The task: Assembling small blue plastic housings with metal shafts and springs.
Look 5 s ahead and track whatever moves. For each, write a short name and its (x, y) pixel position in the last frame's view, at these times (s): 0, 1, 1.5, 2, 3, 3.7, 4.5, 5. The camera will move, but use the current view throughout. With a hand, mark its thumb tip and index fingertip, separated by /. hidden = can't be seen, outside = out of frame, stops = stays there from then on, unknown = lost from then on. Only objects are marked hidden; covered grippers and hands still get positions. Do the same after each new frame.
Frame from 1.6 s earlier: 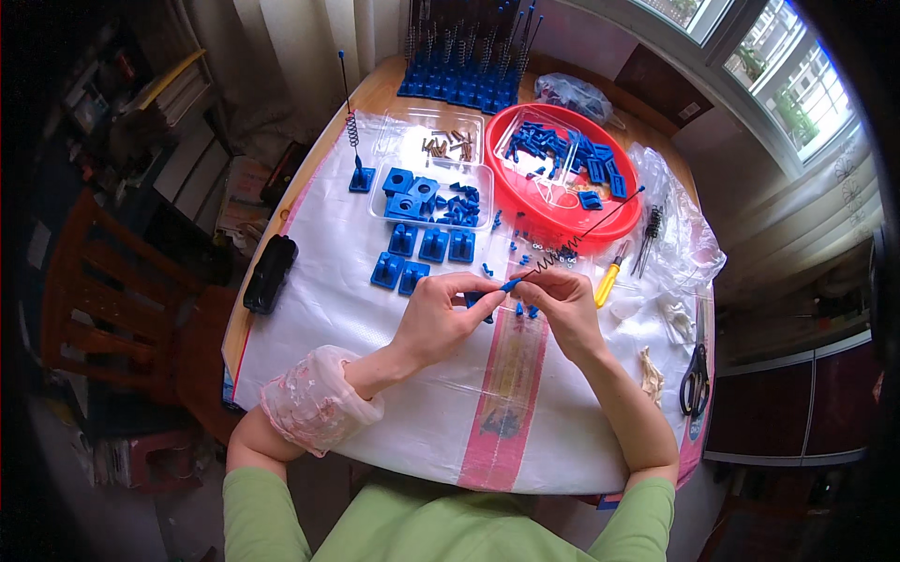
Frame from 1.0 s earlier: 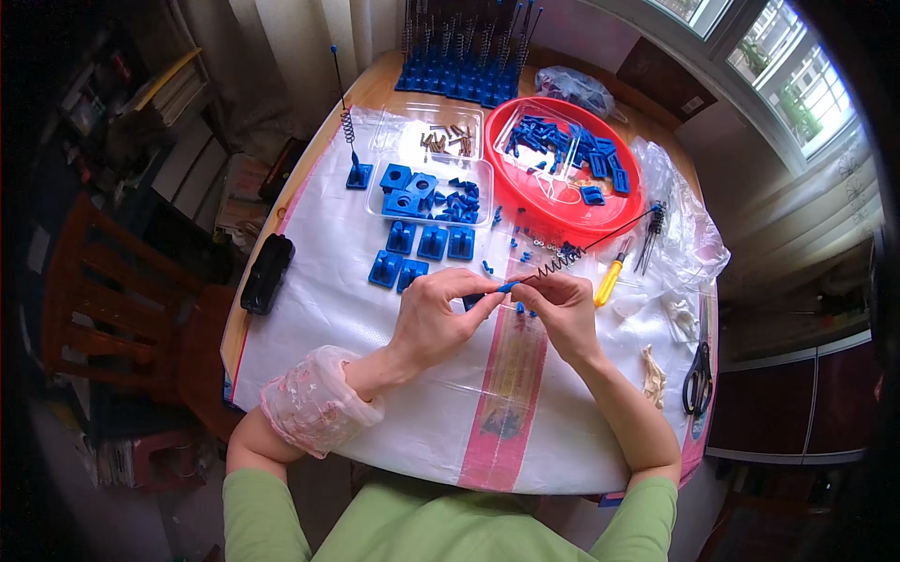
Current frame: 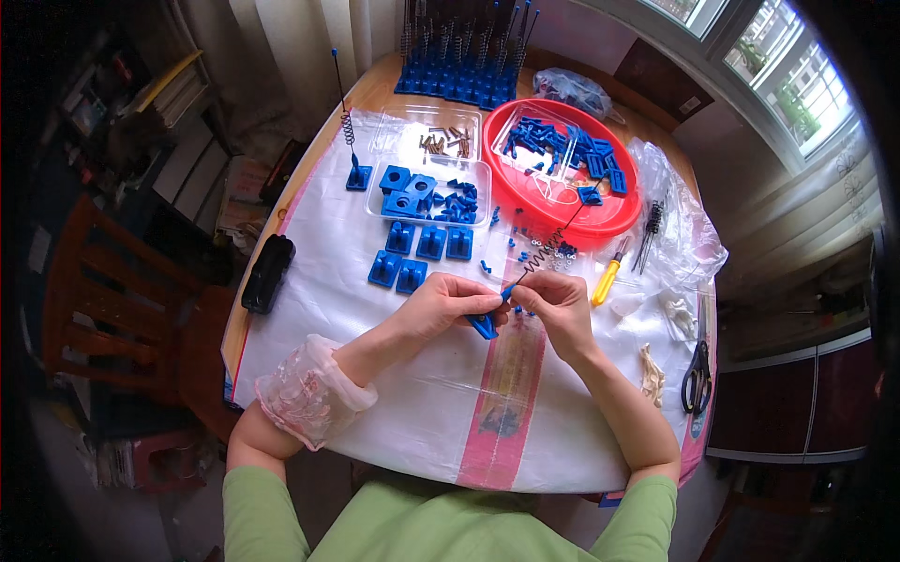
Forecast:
left hand: (498, 298)/(508, 305) (499, 302)/(507, 307) (498, 308)/(505, 306) (497, 306)/(506, 295) (499, 303)/(492, 294) (497, 305)/(502, 296) (501, 307)/(509, 310) (499, 308)/(506, 313)

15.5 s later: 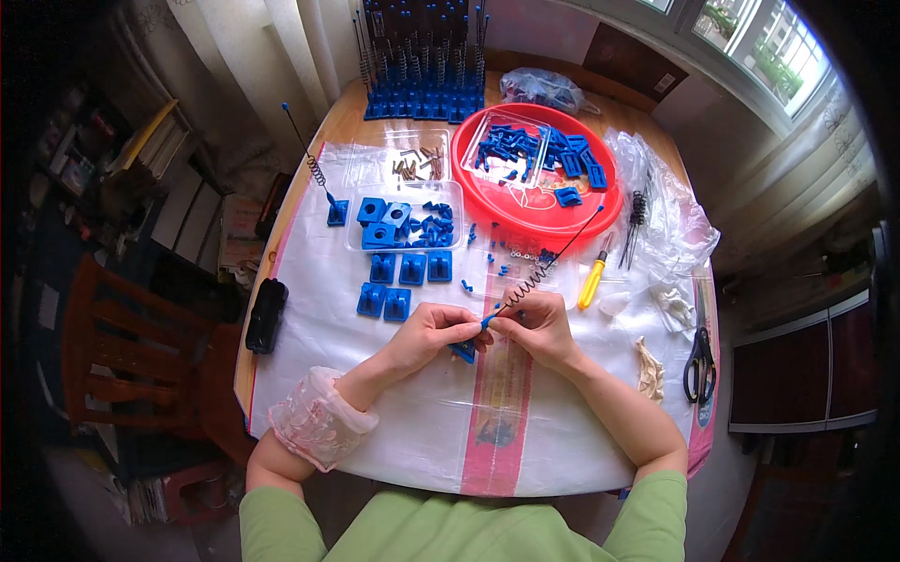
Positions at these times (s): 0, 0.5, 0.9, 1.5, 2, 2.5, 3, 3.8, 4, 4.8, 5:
blue plastic base with coiled spring antenna: (487, 320) (487, 316) (471, 294) (470, 294) (477, 303) (488, 315) (493, 314) stops
left hand: (477, 324)/(489, 332) (475, 320)/(486, 328) (461, 299)/(482, 310) (460, 300)/(481, 314) (465, 314)/(480, 326) (476, 321)/(492, 335) (485, 325)/(497, 330) (479, 320)/(492, 309) (479, 319)/(491, 308) (468, 304)/(485, 305) (473, 308)/(490, 307)
right hand: (491, 322)/(494, 321) (494, 314)/(492, 313) (500, 304)/(489, 301) (499, 306)/(489, 303) (499, 306)/(488, 304) (497, 316)/(488, 308) (498, 318)/(492, 312) (498, 311)/(493, 300) (498, 311)/(493, 300) (504, 307)/(503, 304) (503, 307)/(502, 304)

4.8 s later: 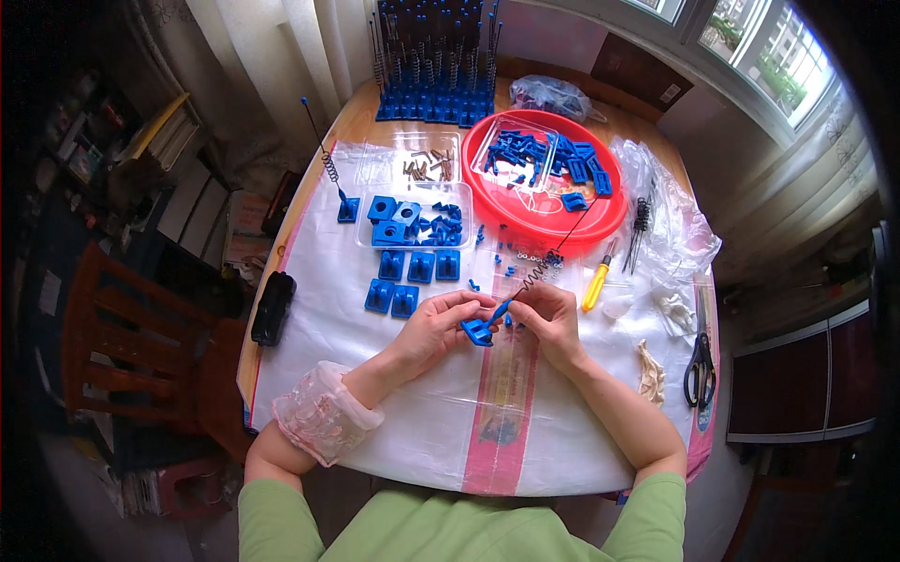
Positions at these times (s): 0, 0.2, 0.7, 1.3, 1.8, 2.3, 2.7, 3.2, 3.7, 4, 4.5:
left hand: (474, 303)/(491, 305) (479, 307)/(496, 306) (489, 324)/(502, 326) stops

